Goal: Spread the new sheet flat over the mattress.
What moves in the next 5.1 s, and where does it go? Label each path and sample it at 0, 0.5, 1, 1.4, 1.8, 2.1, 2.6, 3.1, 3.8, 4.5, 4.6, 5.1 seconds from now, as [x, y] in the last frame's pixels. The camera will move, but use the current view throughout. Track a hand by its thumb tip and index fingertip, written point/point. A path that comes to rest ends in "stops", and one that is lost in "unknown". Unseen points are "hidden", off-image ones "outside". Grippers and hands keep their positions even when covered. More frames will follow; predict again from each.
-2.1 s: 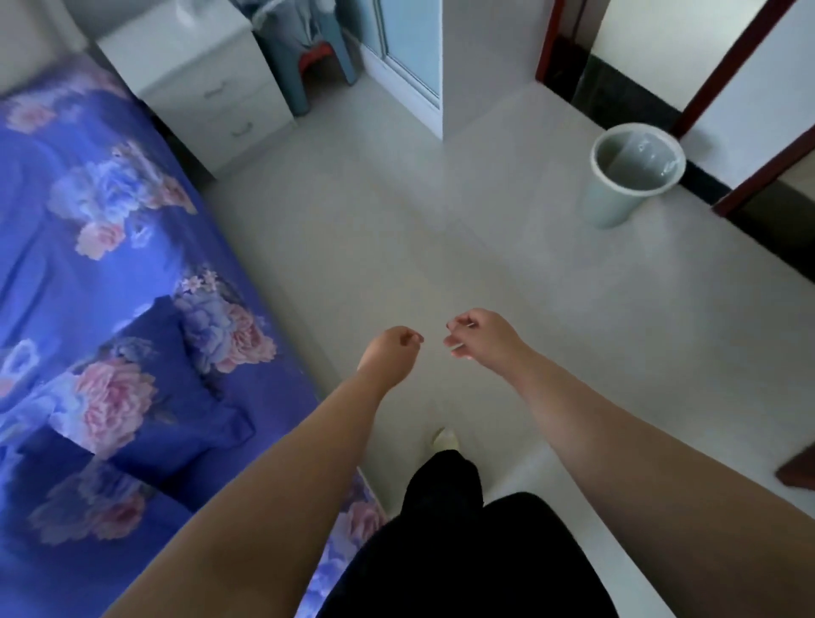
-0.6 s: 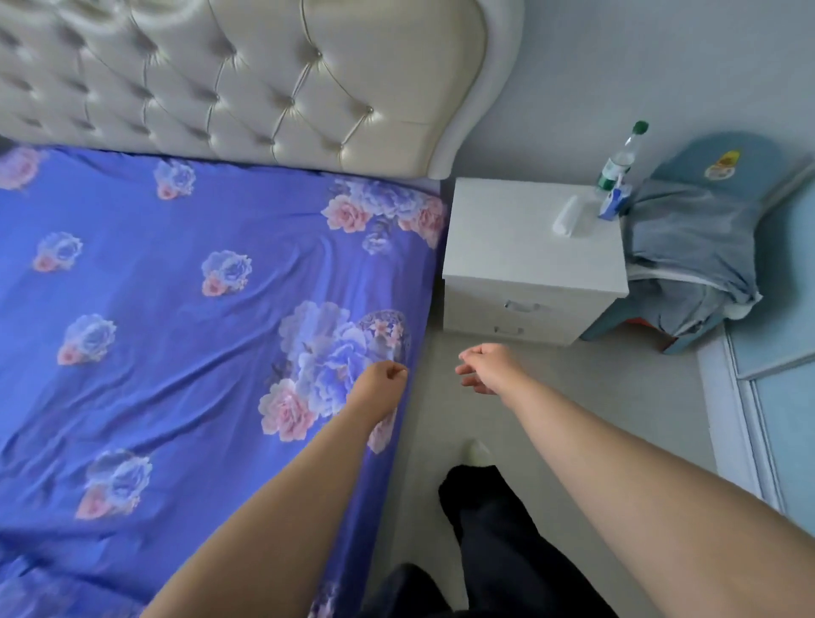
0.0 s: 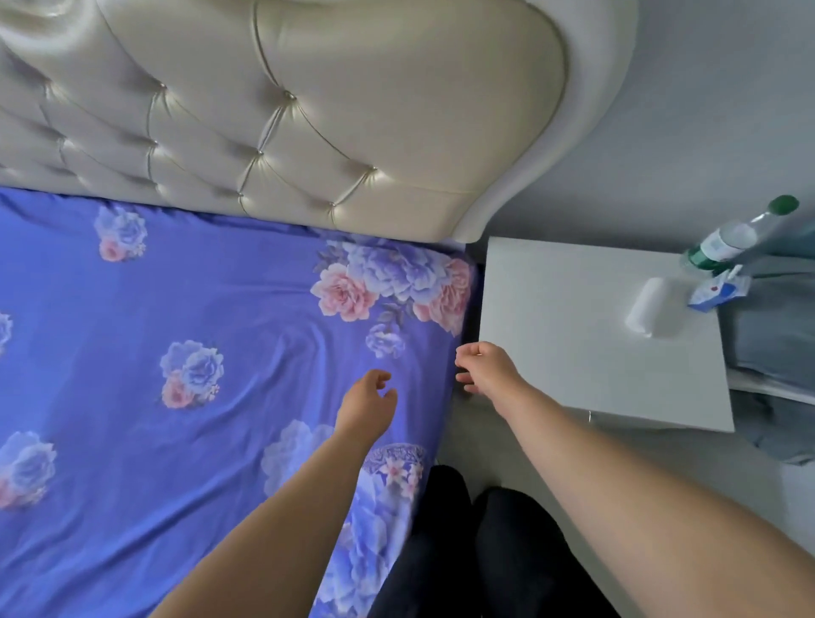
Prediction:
blue floral bed sheet: [178, 408] [178, 408] [300, 322] [309, 322] [311, 322] [267, 338] [230, 410] [251, 405] [191, 415] [130, 448] [123, 444] [125, 408]
left hand: [392, 387]/[386, 374] [414, 327]/[404, 291] [418, 335]/[405, 307] [396, 327]/[387, 319] [395, 325]/[374, 308] [367, 365]/[345, 351] [302, 477]/[275, 488] [301, 452]/[273, 457] [210, 527]/[195, 546] [165, 518]/[140, 528] [161, 512]/[138, 520] [144, 461]/[122, 468]
right hand: [461, 353]/[456, 351] [421, 288]/[432, 273] [434, 266]/[460, 286] [395, 291]/[416, 274] [440, 273]/[461, 274] [382, 313]/[372, 301] [337, 399]/[327, 395] [329, 284]/[331, 261] [242, 462]/[216, 455] [165, 497]/[151, 506] [149, 450]/[127, 449] [151, 417]/[132, 412]

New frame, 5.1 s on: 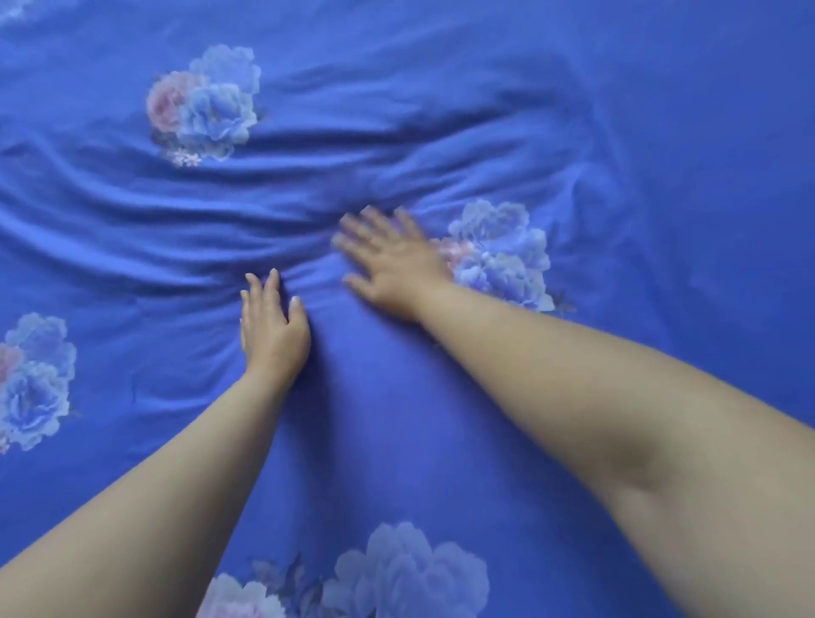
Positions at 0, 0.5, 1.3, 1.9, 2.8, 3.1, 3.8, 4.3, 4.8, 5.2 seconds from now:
blue floral bed sheet: [357, 204] [438, 141] [563, 389] outside outside outside outside outside outside outside
left hand: [296, 297]/[273, 266] [531, 222]/[548, 183] outside/[709, 589] outside outside outside outside outside outside outside
right hand: [363, 264]/[356, 220] [687, 147]/[703, 107] outside outside outside outside outside outside outside outside

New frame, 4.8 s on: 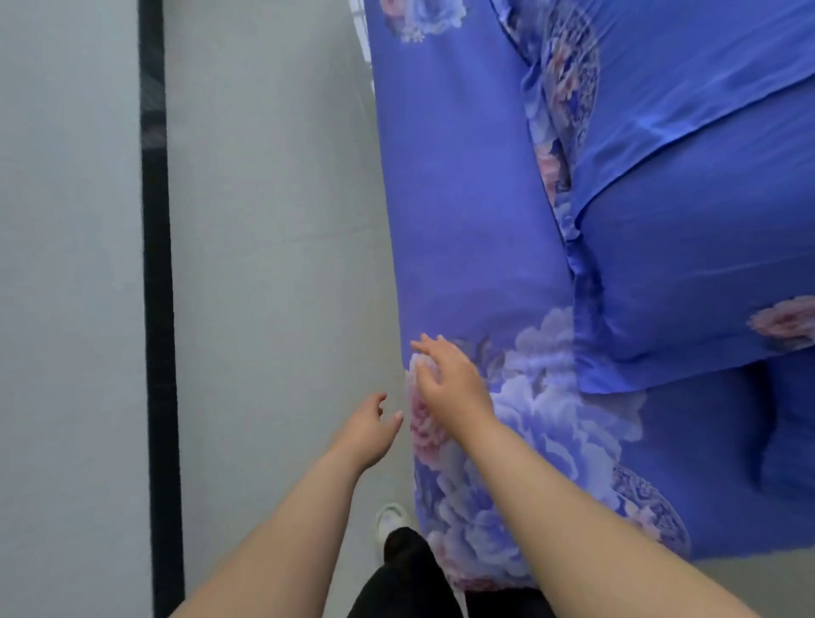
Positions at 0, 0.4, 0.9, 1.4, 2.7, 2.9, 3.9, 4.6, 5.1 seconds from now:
blue floral bed sheet: [478, 217] [463, 165] [448, 47] outside outside outside outside outside outside
left hand: [403, 412]/[384, 391] [392, 295]/[389, 270] [363, 113]/[381, 87] [413, 11]/[438, 14] outside outside outside outside outside
right hand: [419, 363]/[413, 341] [490, 298]/[539, 292] [502, 155]/[536, 183] [444, 44]/[473, 67] outside outside outside outside outside

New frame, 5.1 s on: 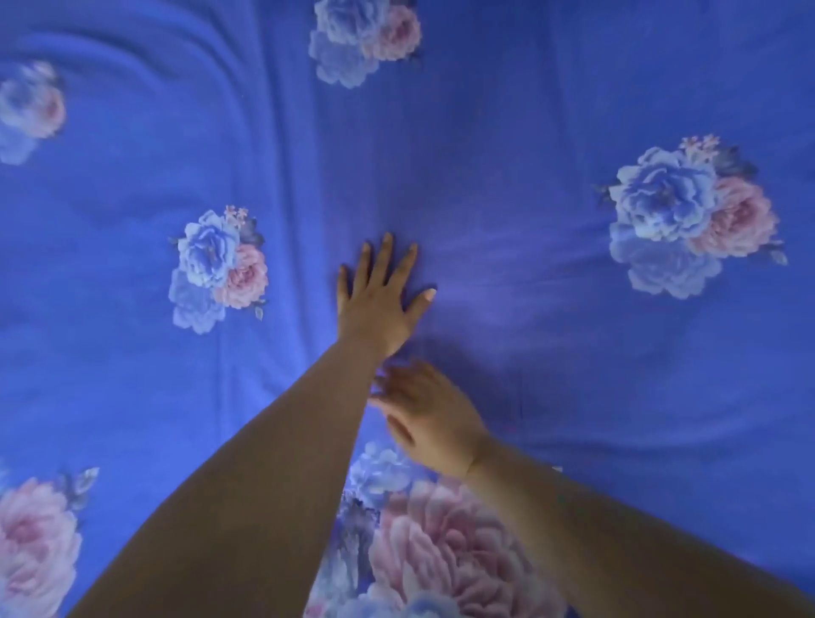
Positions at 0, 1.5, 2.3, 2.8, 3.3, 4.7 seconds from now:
blue floral bed sheet: [433, 229] [72, 356] outside outside outside outside
left hand: [416, 295]/[405, 253] [73, 416]/[89, 380] outside outside outside outside
right hand: [396, 405]/[379, 398] [130, 381]/[145, 346] outside outside outside outside

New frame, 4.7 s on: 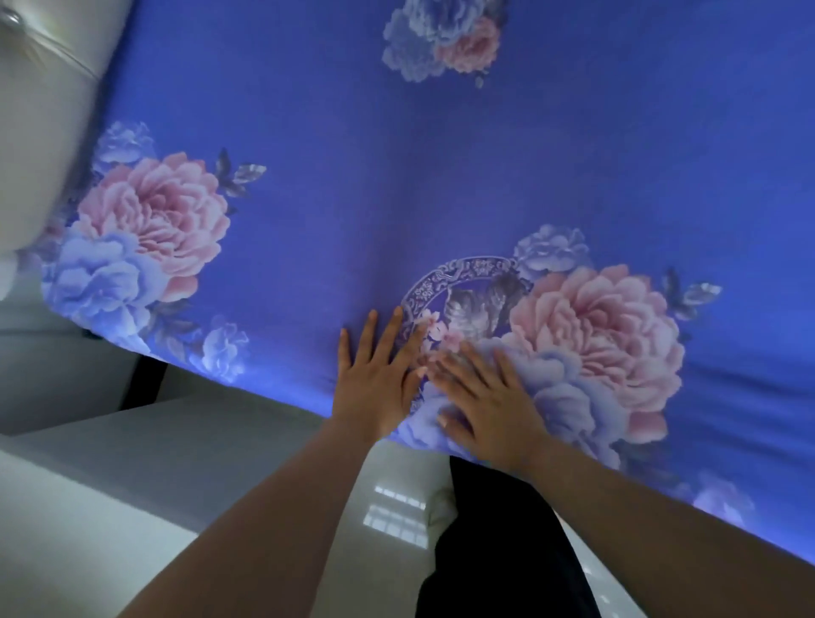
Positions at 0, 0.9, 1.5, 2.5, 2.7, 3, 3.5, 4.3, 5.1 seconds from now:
blue floral bed sheet: [471, 178] [657, 112] [657, 112] outside outside outside outside outside [553, 67]
left hand: [415, 376]/[413, 340] [782, 538]/[740, 506] outside outside outside outside outside outside [457, 147]/[454, 117]
right hand: [442, 435]/[432, 394] outside outside outside outside outside outside outside [536, 106]/[551, 71]

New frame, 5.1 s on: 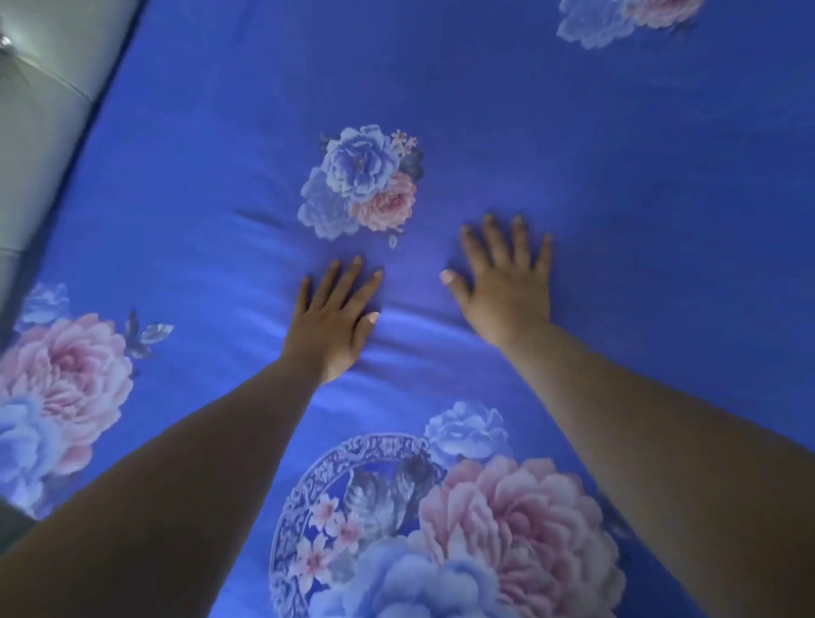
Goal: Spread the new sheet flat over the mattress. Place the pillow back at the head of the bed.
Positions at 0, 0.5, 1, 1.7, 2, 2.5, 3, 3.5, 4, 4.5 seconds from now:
blue floral bed sheet: [471, 229] [474, 308] [324, 218] [315, 158] [286, 163] [632, 190] stops
left hand: [370, 312]/[372, 275] [285, 426]/[273, 379] [246, 239]/[260, 207] [172, 119]/[151, 95] [131, 158]/[115, 133] [205, 326]/[211, 300] [567, 358]/[561, 342] outside outside outside
right hand: [453, 272]/[473, 229] [363, 504]/[351, 459] [270, 274]/[289, 260] [215, 151]/[237, 119] [109, 312]/[117, 282] [224, 382]/[238, 354] [762, 382]/[726, 344] outside outside outside

